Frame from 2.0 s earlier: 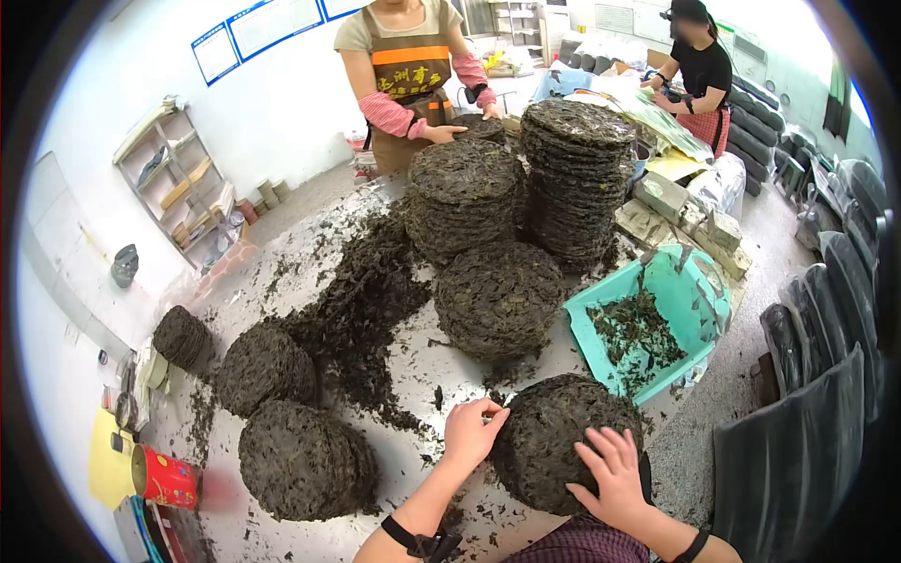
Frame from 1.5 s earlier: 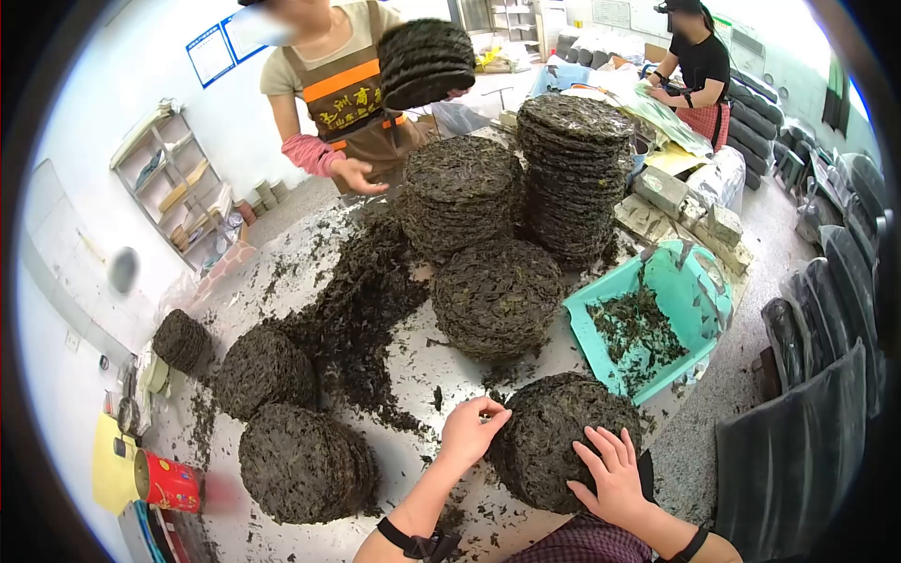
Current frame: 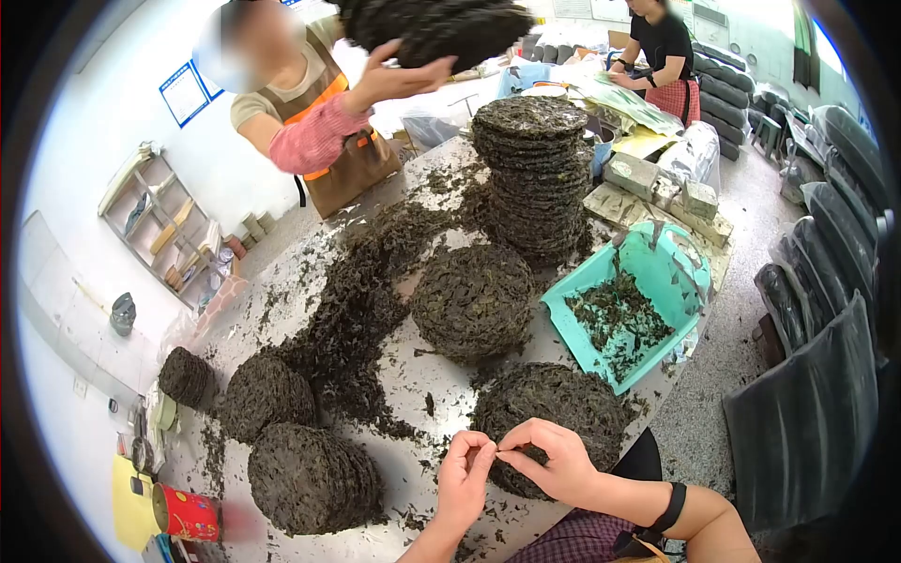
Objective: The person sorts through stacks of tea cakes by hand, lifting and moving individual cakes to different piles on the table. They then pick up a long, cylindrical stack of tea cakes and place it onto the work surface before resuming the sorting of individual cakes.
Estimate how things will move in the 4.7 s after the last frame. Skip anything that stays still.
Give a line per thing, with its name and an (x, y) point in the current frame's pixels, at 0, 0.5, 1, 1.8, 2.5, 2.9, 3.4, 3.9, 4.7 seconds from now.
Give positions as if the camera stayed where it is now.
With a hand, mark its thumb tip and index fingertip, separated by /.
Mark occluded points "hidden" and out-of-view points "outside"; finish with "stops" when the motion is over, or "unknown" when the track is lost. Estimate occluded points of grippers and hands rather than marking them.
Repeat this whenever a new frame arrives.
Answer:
stack of dark tea cakes: (546, 422) (546, 422) (561, 425) (545, 439) (490, 425) (445, 274) (416, 229) stops
stack of dark tea cakes: (310, 479) (310, 479) (310, 479) (310, 479) (310, 479) (309, 473) (334, 469) (368, 447) (411, 473)
left hand: (495, 447)/(495, 447) (500, 461)/(498, 457) (521, 399)/(525, 382) (507, 469)/(469, 437) (444, 524)/(420, 489) (378, 530)/(328, 513) (317, 504)/(294, 488) (334, 509)/(317, 497) (405, 521)/(370, 507)
right hand: (509, 456)/(507, 445) (516, 453)/(513, 446) (527, 491)/(522, 477) (551, 384)/(555, 341) (550, 426)/(574, 380) (475, 283)/(516, 273) (399, 315)/(431, 279) (397, 511)/(368, 461) (437, 532)/(435, 494)

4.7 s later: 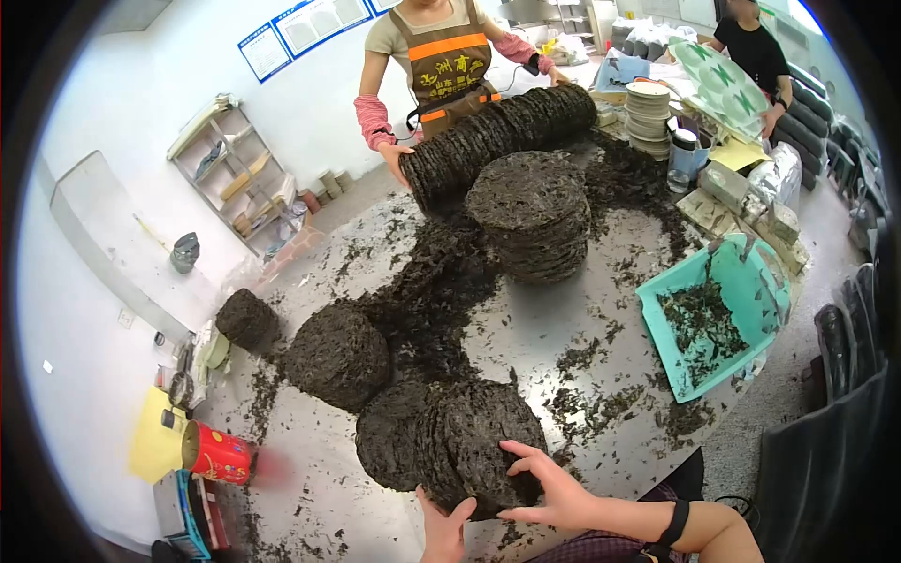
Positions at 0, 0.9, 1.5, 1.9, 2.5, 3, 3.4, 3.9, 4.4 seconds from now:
stack of dark tea cakes: (479, 446) (472, 461) (489, 466) (489, 469) (498, 465) (472, 469) (498, 465) (478, 466) (501, 462)
round dark tea cake: hidden (538, 419) (595, 385) hidden hidden hidden hidden hidden hidden
round dark tea cake: hidden hidden hidden hidden hidden hidden (513, 458) (586, 392) (610, 384)
left hand: (473, 496)/(433, 476) (500, 515)/(425, 492) (508, 520)/(456, 495) (507, 520)/(458, 492) (521, 519)/(472, 487) (492, 520)/(455, 492) (521, 526)/(477, 492) (511, 527)/(462, 491) (526, 526)/(490, 490)
right hand: (512, 511)/(519, 471) (574, 459)/(575, 427) (541, 518)/(534, 470) (609, 443)/(625, 401) (527, 521)/(532, 457) (648, 411)/(663, 376) (550, 519)/(542, 464) (630, 438)/(627, 404) (548, 527)/(541, 468)

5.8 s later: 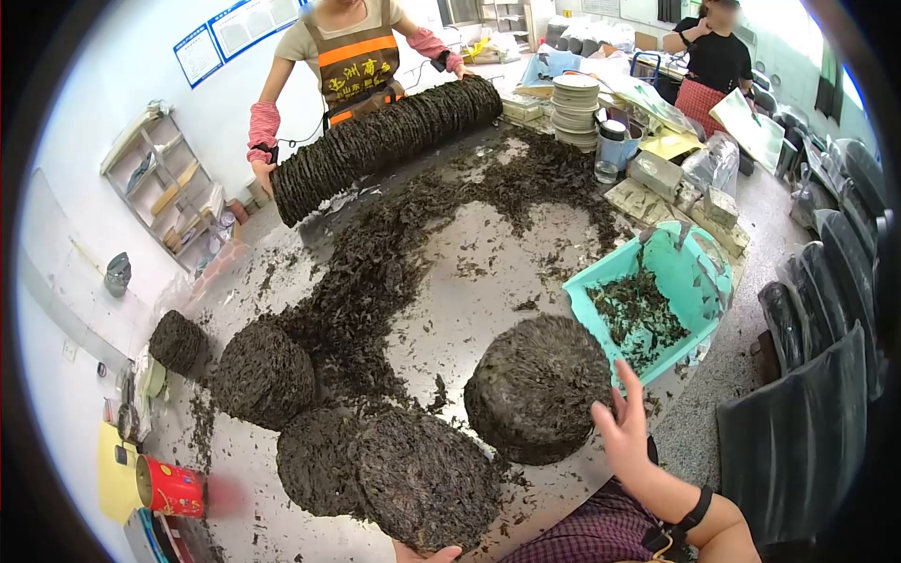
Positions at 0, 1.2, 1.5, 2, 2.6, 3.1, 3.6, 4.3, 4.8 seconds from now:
stack of dark tea cakes: (425, 479) (548, 386) (487, 355) (427, 300) stops
stack of dark tea cakes: (318, 460) (318, 460) (314, 466) (418, 478) (447, 474) (459, 475) (414, 475) (433, 479) (447, 479)
left hand: (460, 540)/(416, 504) (562, 484)/(545, 439) (377, 489)/(336, 465) (426, 510)/(390, 489) (428, 495)/(403, 489) (421, 505)/(392, 497) (410, 518)/(361, 508) (450, 531)/(434, 506) (469, 538)/(436, 513)
right hand: (591, 413)/(608, 371) (590, 455)/(600, 413) (509, 426)/(504, 380) (464, 503)/(460, 498) (505, 511)/(501, 507) (567, 449)/(567, 449) (531, 391)/(540, 384) (470, 542)/(451, 479) (502, 529)/(472, 488)

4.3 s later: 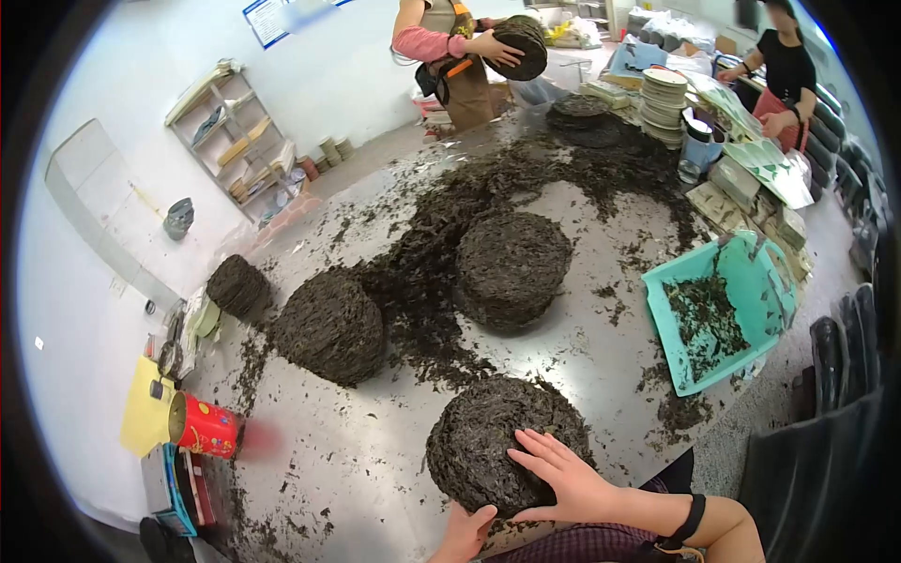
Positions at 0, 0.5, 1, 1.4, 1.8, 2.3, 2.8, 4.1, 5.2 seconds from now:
stack of dark tea cakes: (507, 446) (513, 447) (514, 447) (514, 448) (480, 448) (506, 448) (472, 446) (507, 444) (507, 451)
round dark tea cake: (507, 443) (525, 445) (580, 404) (615, 374) hidden hidden hidden hidden hidden
round dark tea cake: hidden hidden hidden (529, 445) (605, 378) (616, 375) hidden hidden hidden
round dark tea cake: hidden hidden hidden hidden hidden (515, 447) (625, 347) (612, 366) hidden
right hand: (521, 518)/(517, 450) (554, 508)/(537, 462) unknown

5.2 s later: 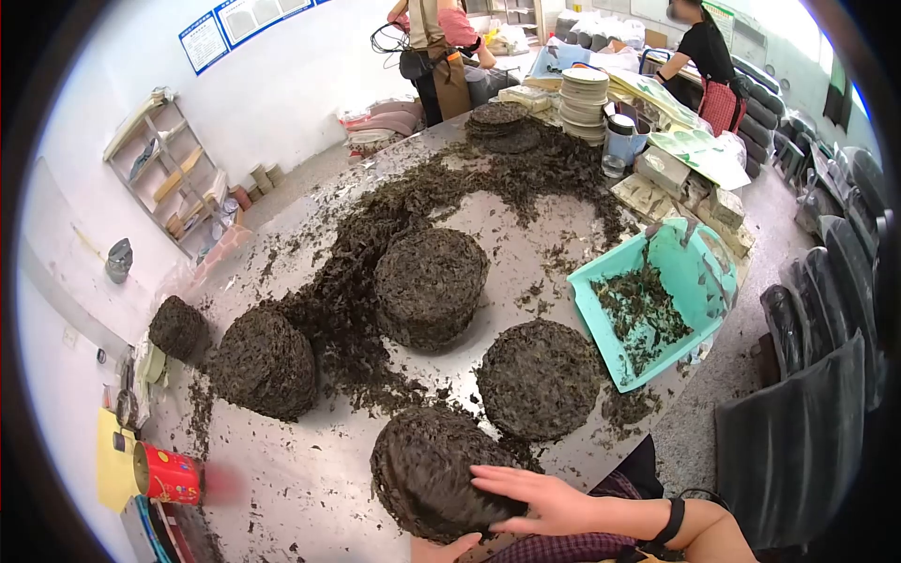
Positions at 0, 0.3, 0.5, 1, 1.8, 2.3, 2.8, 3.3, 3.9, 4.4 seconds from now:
stack of dark tea cakes: (439, 473) (437, 472) (449, 470) (421, 472) (396, 444) (542, 374) (543, 393) (492, 263) (411, 248) (411, 248)
round dark tea cake: (450, 470) (540, 377) (541, 378) hidden hidden hidden hidden hidden hidden hidden
round dark tea cake: hidden hidden (452, 469) (530, 375) (542, 380) hidden hidden hidden hidden hidden
left hand: (480, 531)/(447, 504) (472, 530)/(441, 500) (485, 531)/(458, 500) (465, 532)/(434, 501) (412, 495)/(389, 474) (502, 407)/(461, 396) (510, 426)/(479, 408) (510, 522)/(494, 480) (366, 428)/(312, 416) (257, 394)/(265, 394)
right hand: (508, 517)/(486, 469) (590, 408)/(610, 373) (501, 524)/(489, 468) (590, 425)/(589, 392) (622, 394)/(634, 366) (607, 373)/(623, 349) (597, 389)/(608, 396) (562, 282)/(534, 281) (534, 411)/(543, 373) (556, 474)/(555, 447)

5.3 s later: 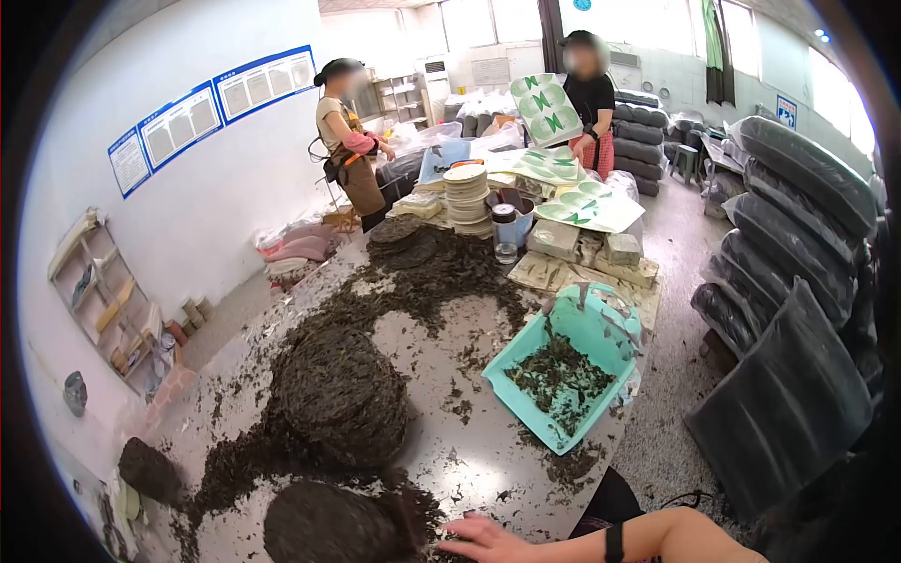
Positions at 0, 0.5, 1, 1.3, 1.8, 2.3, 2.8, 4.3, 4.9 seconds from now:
stack of dark tea cakes: hidden hidden (421, 531) (413, 552) (395, 562) outside (399, 560) outside outside
round dark tea cake: hidden hidden hidden (405, 551) (462, 484) (466, 482) hidden hidden hidden
round dark tea cake: hidden hidden hidden hidden hidden (396, 527) (475, 480) hidden hidden
round dark tea cake: hidden hidden hidden hidden hidden hidden hidden outside (413, 517)

